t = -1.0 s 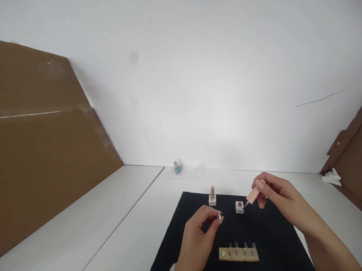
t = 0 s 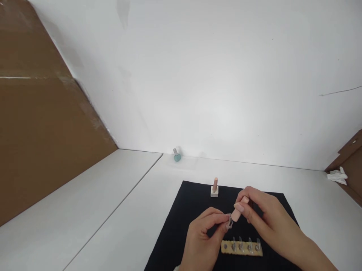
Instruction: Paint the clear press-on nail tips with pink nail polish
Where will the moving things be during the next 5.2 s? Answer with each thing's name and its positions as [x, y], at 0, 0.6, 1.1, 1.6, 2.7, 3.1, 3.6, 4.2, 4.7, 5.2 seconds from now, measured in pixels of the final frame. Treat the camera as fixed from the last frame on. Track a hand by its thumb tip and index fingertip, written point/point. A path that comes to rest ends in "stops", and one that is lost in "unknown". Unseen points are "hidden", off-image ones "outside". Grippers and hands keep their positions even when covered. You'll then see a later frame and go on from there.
pink nail polish brush cap: [239, 210] [243, 208] [239, 211] [245, 197] [245, 202] [246, 207] [242, 218] [247, 205] [244, 217] [251, 210]
clear nail tip on small metal stand: [229, 221] [231, 223] [232, 227] [233, 228] [234, 227] [235, 227] [234, 232] [237, 229] stops
left hand: [228, 219]/[234, 223] [230, 222]/[237, 227] [230, 221]/[238, 226] [230, 225]/[239, 230] [231, 226]/[238, 232] [232, 225]/[239, 231] [233, 226]/[236, 235] [234, 227]/[237, 235] stops
right hand: [236, 200]/[238, 211] [238, 197]/[242, 211] [235, 201]/[241, 214] [239, 193]/[244, 206] [238, 196]/[244, 209] [238, 199]/[245, 212] [237, 207]/[245, 218] [239, 198]/[246, 210] [238, 205]/[245, 215] [244, 200]/[250, 212]

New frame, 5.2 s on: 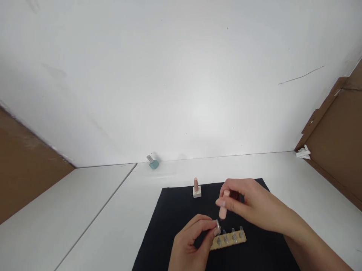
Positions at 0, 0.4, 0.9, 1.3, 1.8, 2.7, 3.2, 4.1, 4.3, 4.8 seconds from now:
pink nail polish brush cap: [225, 205] [224, 207] [222, 213] [222, 204] [223, 202] [225, 201] [224, 201] [238, 181] [241, 181] [245, 181]
clear nail tip on small metal stand: [218, 227] [219, 229] [218, 230] [217, 228] [218, 228] [217, 228] [218, 228] [215, 219] [214, 218] [208, 225]
left hand: [214, 226]/[219, 232] [216, 229]/[221, 234] [217, 229]/[221, 234] [217, 228]/[219, 236] [216, 228]/[221, 234] [218, 225]/[221, 234] [217, 228]/[220, 229] [216, 220]/[213, 225] [215, 219]/[213, 223] [208, 224]/[210, 229]
right hand: [217, 197]/[224, 208] [215, 198]/[223, 208] [213, 203]/[222, 211] [215, 196]/[222, 205] [216, 195]/[224, 204] [218, 193]/[225, 202] [216, 194]/[225, 205] [233, 173]/[241, 186] [236, 173]/[244, 187] [239, 172]/[246, 186]

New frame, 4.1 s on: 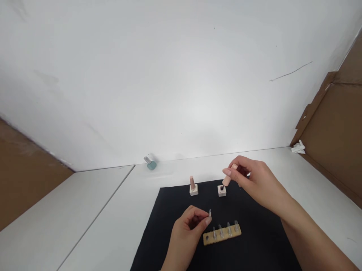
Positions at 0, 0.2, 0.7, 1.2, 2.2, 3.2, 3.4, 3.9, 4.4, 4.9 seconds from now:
pink nail polish brush cap: [229, 176] [231, 176] [235, 175] [232, 176] [223, 179] [222, 183] [222, 183] [222, 183] [224, 176] [209, 202]
clear nail tip on small metal stand: [210, 215] [210, 213] [204, 220] [203, 222] [203, 221] [203, 221] [203, 221] [203, 223] [202, 221] [200, 221]
left hand: [211, 215]/[208, 221] [211, 214]/[209, 219] [205, 220]/[206, 225] [201, 224]/[205, 220] [200, 227]/[204, 218] [200, 226]/[205, 219] [201, 225]/[205, 220] [201, 225]/[205, 225] [203, 221]/[204, 229] [200, 222]/[201, 227]
right hand: [224, 169]/[232, 181] [226, 169]/[234, 181] [229, 167]/[237, 181] [228, 169]/[233, 179] [223, 176]/[222, 182] [220, 181]/[221, 187] [218, 180]/[222, 184] [218, 180]/[222, 184] [221, 171]/[226, 180] [202, 193]/[209, 204]

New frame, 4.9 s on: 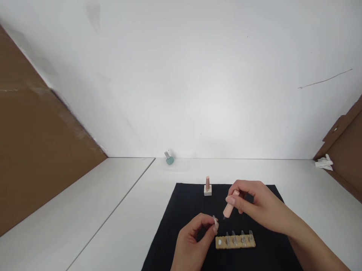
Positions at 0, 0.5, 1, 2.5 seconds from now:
pink nail polish brush cap: [231, 205] [225, 213] [224, 214] [227, 217]
clear nail tip on small metal stand: [215, 222] [217, 224] [219, 226] [227, 237]
left hand: [216, 223]/[217, 228] [215, 227]/[218, 232] [217, 229]/[221, 236] [223, 237]/[229, 245]
right hand: [225, 195]/[230, 207] [218, 204]/[226, 216] [219, 203]/[227, 215] [220, 210]/[229, 218]

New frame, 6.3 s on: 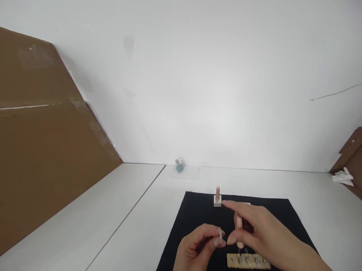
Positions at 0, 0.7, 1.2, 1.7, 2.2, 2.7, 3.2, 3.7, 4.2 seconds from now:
pink nail polish brush cap: [240, 232] [239, 211] [239, 224] [238, 220] [247, 211] [238, 221] [239, 226] [241, 214] [272, 186]
clear nail tip on small metal stand: [221, 236] [228, 239] [227, 237] [227, 240] [227, 239] [225, 235] [229, 239] [232, 243] [233, 255]
left hand: [222, 234]/[222, 240] [224, 238]/[231, 244] [223, 237]/[229, 242] [222, 240]/[230, 245] [232, 242]/[232, 248] [228, 237]/[228, 243] [229, 241]/[231, 248] [229, 242]/[235, 250] [234, 258]/[233, 264]
right hand: [229, 232]/[218, 207] [238, 207]/[238, 211] [237, 215]/[240, 223] [232, 212]/[238, 222] [242, 199]/[245, 209] [233, 215]/[236, 222] [235, 221]/[239, 230] [237, 208]/[239, 219] [271, 179]/[269, 190]

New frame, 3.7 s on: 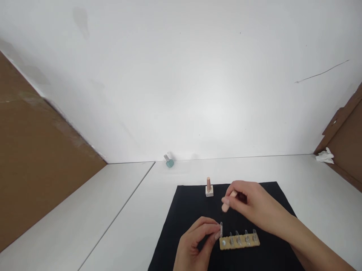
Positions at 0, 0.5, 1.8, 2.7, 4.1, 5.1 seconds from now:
pink nail polish brush cap: [228, 202] [257, 172] [248, 191] [247, 216] [283, 172] [275, 221]
clear nail tip on small metal stand: [221, 230] [225, 240] [226, 240] [220, 236] stops
left hand: [218, 229]/[224, 235] [225, 242]/[225, 248] [225, 242]/[227, 235] [217, 239]/[223, 233] [239, 256]/[243, 241] [242, 256]/[241, 233]
right hand: [224, 197]/[226, 207] [255, 165]/[254, 176] [243, 184]/[247, 196] [244, 214]/[248, 220] [288, 171]/[283, 169] [281, 224]/[276, 224]

